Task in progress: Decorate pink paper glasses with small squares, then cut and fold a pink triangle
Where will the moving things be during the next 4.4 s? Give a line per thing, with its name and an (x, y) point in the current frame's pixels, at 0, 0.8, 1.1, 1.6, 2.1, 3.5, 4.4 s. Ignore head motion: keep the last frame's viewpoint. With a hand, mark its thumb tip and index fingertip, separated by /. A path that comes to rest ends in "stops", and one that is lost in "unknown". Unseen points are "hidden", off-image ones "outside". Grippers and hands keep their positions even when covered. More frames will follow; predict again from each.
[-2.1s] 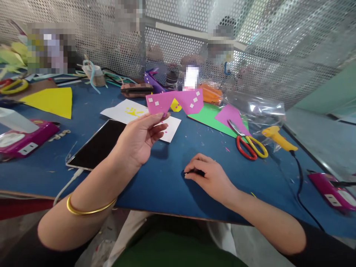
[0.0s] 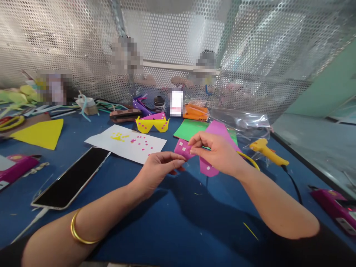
pink paper glasses with white squares: (196, 154) (181, 150) (181, 150) (180, 150) (186, 152) (193, 153) (184, 152)
left hand: (185, 160)/(185, 161) (183, 160)/(185, 159) (183, 161)/(184, 161) (182, 162)/(182, 164) (181, 157)/(180, 160) (184, 157)/(178, 163) (181, 157)/(180, 159)
right hand: (192, 149)/(189, 147) (188, 155)/(180, 157) (190, 155)/(184, 158) (187, 157)/(184, 160) (190, 150)/(187, 152) (191, 150)/(192, 153) (186, 154)/(186, 157)

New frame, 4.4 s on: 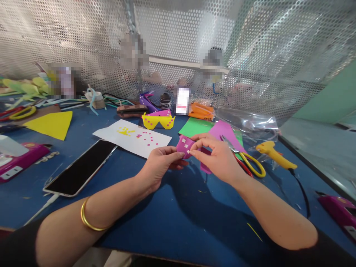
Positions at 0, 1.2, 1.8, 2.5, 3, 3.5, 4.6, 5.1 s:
pink paper glasses with white squares: (190, 148) (196, 153) (195, 154) (196, 154) (195, 154) (196, 154) (195, 155) (191, 143)
left hand: (187, 153)/(186, 155) (187, 151)/(184, 155) (189, 154)/(188, 155) (189, 155)/(188, 154) (189, 154)/(188, 155) (189, 153)/(188, 154) (189, 154)/(189, 153) (180, 143)/(179, 143)
right hand: (192, 150)/(193, 154) (197, 147)/(197, 142) (195, 150)/(195, 145) (196, 149)/(195, 144) (196, 149)/(196, 144) (195, 149)/(195, 145) (195, 149)/(195, 145) (214, 127)/(214, 125)

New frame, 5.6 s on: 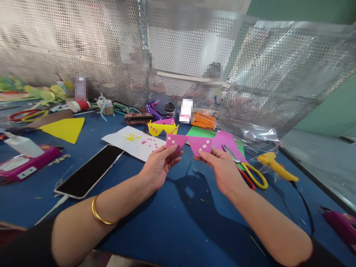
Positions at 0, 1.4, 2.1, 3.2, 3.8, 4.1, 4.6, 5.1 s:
pink paper glasses with white squares: (188, 142) (189, 142) (194, 149) (197, 153) (196, 155) (195, 154) (193, 156) (189, 136)
left hand: (178, 146)/(177, 144) (182, 148)/(180, 146) (186, 155)/(187, 152) (192, 158)/(191, 154) (190, 152)/(186, 156) (186, 146)/(184, 154) (188, 154)/(187, 149) (177, 138)/(176, 141)
right hand: (200, 149)/(198, 149) (201, 149)/(199, 149) (211, 144)/(209, 138) (201, 151)/(199, 154) (200, 153)/(198, 156) (200, 152)/(198, 156) (200, 153)/(198, 155) (225, 134)/(227, 130)

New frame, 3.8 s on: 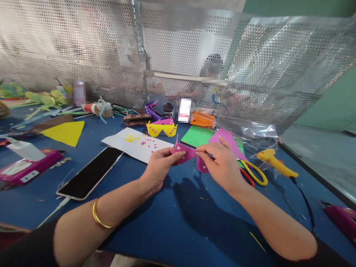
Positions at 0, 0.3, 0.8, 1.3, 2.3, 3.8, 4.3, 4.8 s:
pink paper glasses with white squares: (194, 154) (193, 153) (191, 155) (187, 135) (191, 147) (195, 151) (173, 135) (154, 132)
left hand: (187, 152)/(185, 156) (183, 145)/(182, 154) (186, 153)/(184, 148) (174, 138)/(174, 141) (180, 146)/(179, 151) (184, 155)/(182, 150) (185, 172)/(187, 167) (189, 182)/(187, 179)
right hand: (198, 152)/(196, 155) (198, 151)/(196, 155) (198, 152)/(196, 154) (222, 132)/(224, 128) (206, 142)/(208, 137) (201, 149)/(199, 152) (182, 131)/(181, 135) (159, 128)/(162, 126)

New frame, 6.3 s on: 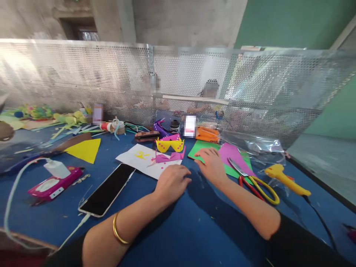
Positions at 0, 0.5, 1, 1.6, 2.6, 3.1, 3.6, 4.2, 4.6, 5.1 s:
pink paper glasses with white squares: (170, 156) (177, 156) (176, 156) (175, 156) (171, 135) stops
left hand: (189, 179)/(190, 176) (175, 161)/(174, 154) unknown
right hand: (197, 159)/(194, 157) (209, 184)/(208, 184) (208, 185)/(207, 184) (208, 185)/(207, 185) (208, 185)/(207, 184) (208, 185)/(207, 184) (208, 185)/(207, 184) (221, 178)/(221, 174) unknown

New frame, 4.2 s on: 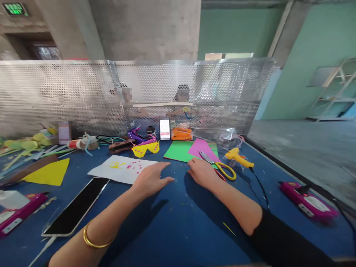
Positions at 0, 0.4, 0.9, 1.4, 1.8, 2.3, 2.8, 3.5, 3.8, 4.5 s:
scissors with red and yellow handles: (219, 167) (215, 168) (211, 168) (225, 181) (229, 186) (234, 182) (230, 188) (207, 196) stops
pink triangular paper sheet: (202, 150) (202, 150) (202, 150) (202, 150) (202, 150) (202, 150) (202, 150) (198, 152) (193, 152) (173, 152)
left hand: (171, 177)/(170, 164) (170, 179)/(172, 172) (170, 180)/(172, 175) (168, 176)/(171, 175) (193, 219)/(200, 199) (200, 197)/(201, 175) (188, 176)/(190, 165) (170, 174)/(174, 173) (171, 175)/(175, 175) (152, 156)/(153, 157)

